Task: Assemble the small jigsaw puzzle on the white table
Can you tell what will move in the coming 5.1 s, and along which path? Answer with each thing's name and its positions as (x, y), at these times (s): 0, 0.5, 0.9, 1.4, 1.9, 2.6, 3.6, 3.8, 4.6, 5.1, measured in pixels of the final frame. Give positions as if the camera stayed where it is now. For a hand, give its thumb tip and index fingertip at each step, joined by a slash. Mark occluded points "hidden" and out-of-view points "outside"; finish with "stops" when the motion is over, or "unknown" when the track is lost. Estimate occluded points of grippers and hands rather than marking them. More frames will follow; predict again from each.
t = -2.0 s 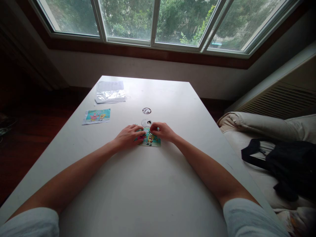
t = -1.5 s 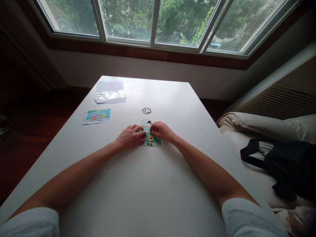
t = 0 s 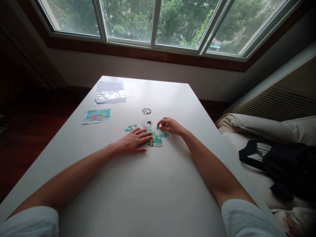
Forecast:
teal jigsaw piece: (135, 125) (135, 125) (135, 125) (135, 125) (135, 125) (135, 125) (135, 125) (135, 125) (131, 124) (127, 123)
left hand: (147, 151)/(154, 138) (148, 152)/(155, 138) (148, 152)/(155, 138) (148, 149)/(155, 137) (133, 127)/(136, 125) (130, 127)/(132, 128) (131, 127)/(132, 128) (131, 127)/(133, 128) (131, 126)/(133, 125) (126, 123)/(126, 122)

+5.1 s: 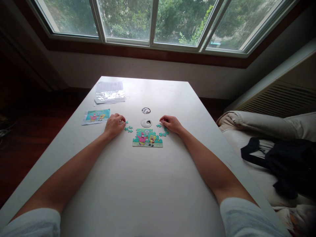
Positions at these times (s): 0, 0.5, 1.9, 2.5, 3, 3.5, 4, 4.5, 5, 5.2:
teal jigsaw piece: (126, 122) (127, 122) (134, 126) stops
left hand: (125, 123)/(125, 122) (128, 124)/(128, 123) (130, 130)/(130, 129) (132, 133)/(130, 132) (133, 131)/(130, 132) (136, 132)/(136, 134) (136, 135)/(138, 134) (135, 131)/(139, 134) (136, 135)/(138, 135) (137, 135)/(138, 136)
right hand: (161, 122)/(160, 122) (161, 121)/(160, 122) (162, 122)/(161, 122) (162, 122)/(161, 122) (164, 124)/(163, 124) (171, 135)/(169, 130) (168, 132)/(167, 132) (164, 133)/(164, 131) (161, 128)/(159, 125) (156, 127)/(155, 125)

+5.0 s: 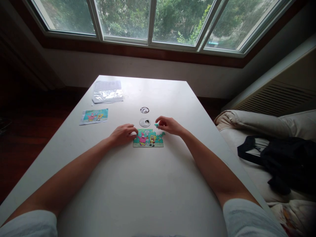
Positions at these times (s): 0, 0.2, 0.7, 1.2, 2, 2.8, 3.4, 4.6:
teal jigsaw piece: (157, 124) (154, 126) (147, 128) (152, 127) (154, 126) (150, 128) (148, 131) (156, 124)
left hand: (135, 135)/(137, 135) (135, 134)/(136, 135) (140, 133)/(140, 134) (139, 135)/(139, 134) (142, 143)/(143, 139) (140, 144)/(147, 140) stops
right hand: (159, 128)/(157, 125) (154, 127)/(154, 124) (147, 130)/(147, 128) (153, 126)/(151, 124) (154, 126)/(154, 124) (151, 128)/(152, 127) (150, 132)/(148, 132) (157, 124)/(155, 124)

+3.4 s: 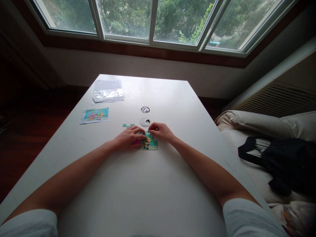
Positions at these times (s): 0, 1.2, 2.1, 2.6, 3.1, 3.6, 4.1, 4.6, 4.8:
teal jigsaw piece: (149, 130) (157, 124) stops
teal jigsaw piece: (163, 134) (163, 134) (163, 134) (161, 133) (160, 130) (159, 130) stops
right hand: (150, 132)/(149, 131) (158, 124)/(156, 124) (165, 132)/(164, 130) (163, 134)/(161, 133) (162, 132)/(159, 131) (161, 131)/(157, 130) (156, 128)/(157, 127) (160, 127)/(159, 126) (164, 122)/(162, 122)

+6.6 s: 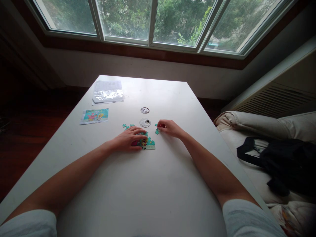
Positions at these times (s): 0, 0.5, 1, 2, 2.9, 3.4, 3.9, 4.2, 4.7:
teal jigsaw piece: (124, 126) (124, 126) (124, 126) (126, 125) (125, 126) (126, 125) (129, 127) (140, 131) (146, 135)
left hand: (141, 149)/(148, 140) (143, 150)/(151, 141) (123, 122)/(125, 123) (126, 127)/(127, 127) (125, 127)/(126, 127) (126, 126)/(128, 126) (128, 128)/(129, 126) (140, 133)/(138, 132) (144, 138)/(144, 138)
right hand: (160, 129)/(159, 129) (159, 126)/(157, 125) (161, 126)/(158, 125) (160, 125)/(158, 125) (160, 125)/(158, 125) (161, 125)/(158, 125) (160, 125)/(158, 125) (151, 129)/(150, 130) (148, 137)/(149, 137)

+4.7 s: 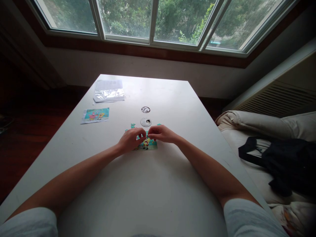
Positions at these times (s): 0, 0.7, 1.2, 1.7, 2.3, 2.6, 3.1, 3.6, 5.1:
teal jigsaw piece: (147, 134) (154, 133) (153, 136) (154, 136) (154, 136) (154, 137) (153, 139) stops
left hand: (145, 137)/(145, 137) (145, 146)/(147, 141) (145, 148)/(150, 140) (146, 147)/(149, 140) (146, 147)/(150, 140) (146, 147)/(150, 140) (144, 147)/(152, 140) stops
right hand: (149, 136)/(150, 137) (154, 132)/(156, 132) (155, 136)/(156, 137) (155, 136)/(157, 136) (156, 136)/(158, 136) (155, 136)/(158, 137) (167, 120)/(168, 122) (162, 126)/(159, 124) (156, 131)/(155, 130)

